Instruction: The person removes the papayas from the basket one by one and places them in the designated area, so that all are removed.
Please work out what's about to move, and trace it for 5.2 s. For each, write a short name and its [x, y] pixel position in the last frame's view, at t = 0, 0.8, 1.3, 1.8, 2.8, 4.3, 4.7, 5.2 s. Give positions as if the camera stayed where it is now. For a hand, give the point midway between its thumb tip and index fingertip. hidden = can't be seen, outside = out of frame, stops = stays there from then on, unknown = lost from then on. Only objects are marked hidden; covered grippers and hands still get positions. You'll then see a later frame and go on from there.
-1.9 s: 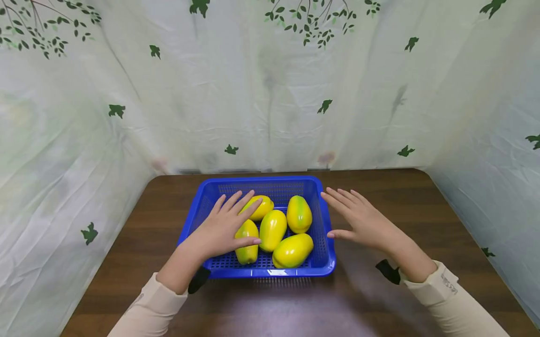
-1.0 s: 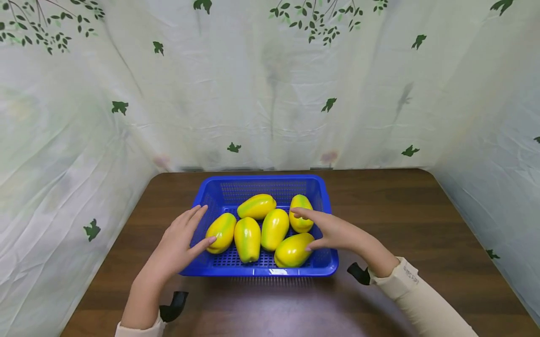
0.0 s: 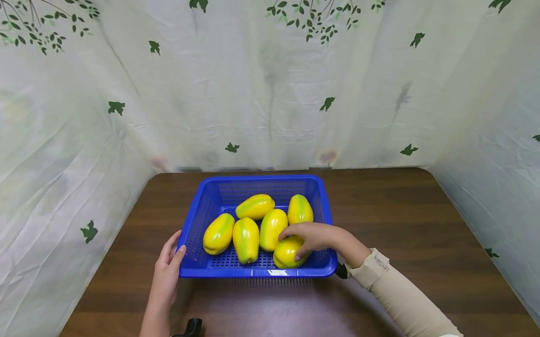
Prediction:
yellow-green papaya: [292, 252] [290, 250] [295, 242] [309, 221] [348, 208] [349, 214] stops
right hand: [279, 250] [280, 246] [285, 239] [305, 221] [341, 205] [340, 203] [338, 192] [317, 183]

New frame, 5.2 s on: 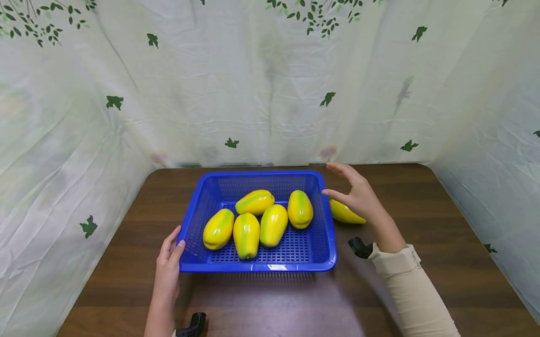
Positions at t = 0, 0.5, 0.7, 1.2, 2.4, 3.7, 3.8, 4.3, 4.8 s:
yellow-green papaya: [273, 226] [273, 226] [273, 226] [273, 226] [271, 233] [274, 221] [274, 221] [278, 214] [302, 208]
right hand: [317, 179] [287, 179] [276, 186] [261, 207] [263, 223] [268, 213] [268, 213] [274, 207] [302, 202]

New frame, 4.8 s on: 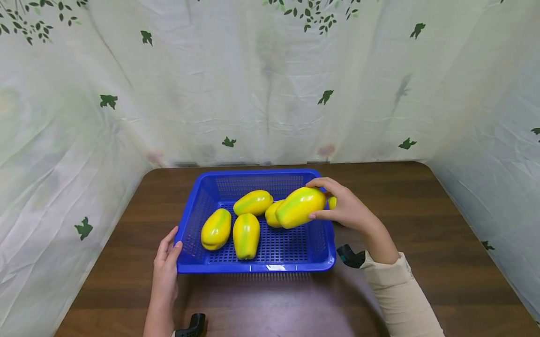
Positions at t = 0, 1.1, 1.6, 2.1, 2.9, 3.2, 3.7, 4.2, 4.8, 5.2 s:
yellow-green papaya: [300, 208] [368, 218] [357, 230] [351, 230] stops
right hand: [300, 202] [368, 215] [357, 226] [353, 225] [351, 205] [341, 196] [302, 186] [270, 191] [267, 202] [268, 209]

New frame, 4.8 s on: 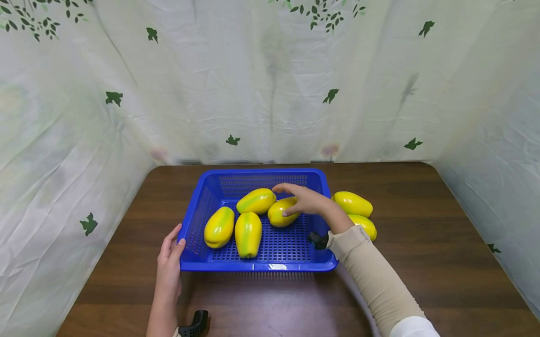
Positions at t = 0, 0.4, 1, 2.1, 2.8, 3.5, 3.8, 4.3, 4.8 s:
yellow-green papaya: [285, 212] [284, 211] [283, 213] [280, 205] [311, 199] [350, 222] [362, 235] [357, 253] [358, 253]
right hand: [270, 201] [272, 208] [273, 211] [270, 201] [305, 197] [345, 220] [356, 234] [345, 252] [346, 248]

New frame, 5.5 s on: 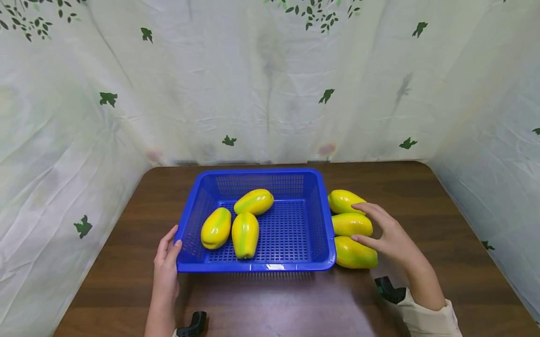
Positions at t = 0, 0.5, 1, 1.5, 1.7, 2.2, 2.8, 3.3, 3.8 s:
yellow-green papaya: [254, 202] [254, 202] [254, 202] [254, 202] [254, 202] [252, 201] [253, 201] [250, 199] [251, 188]
right hand: [345, 222] [317, 198] [270, 187] [252, 192] [249, 195] [248, 197] [249, 199] [248, 194] [252, 185]

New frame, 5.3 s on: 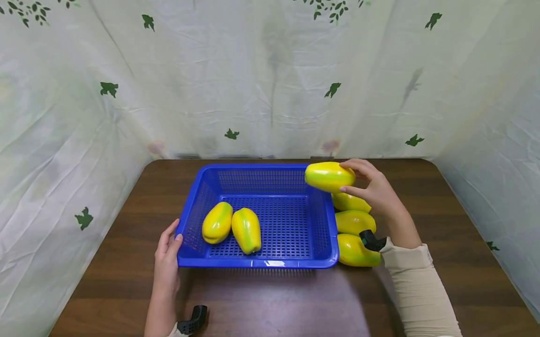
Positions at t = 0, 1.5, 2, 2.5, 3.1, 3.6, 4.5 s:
yellow-green papaya: [330, 177] [400, 212] stops
right hand: [333, 177] [401, 212] [395, 212] [394, 207] [377, 193] [338, 181] [249, 201]

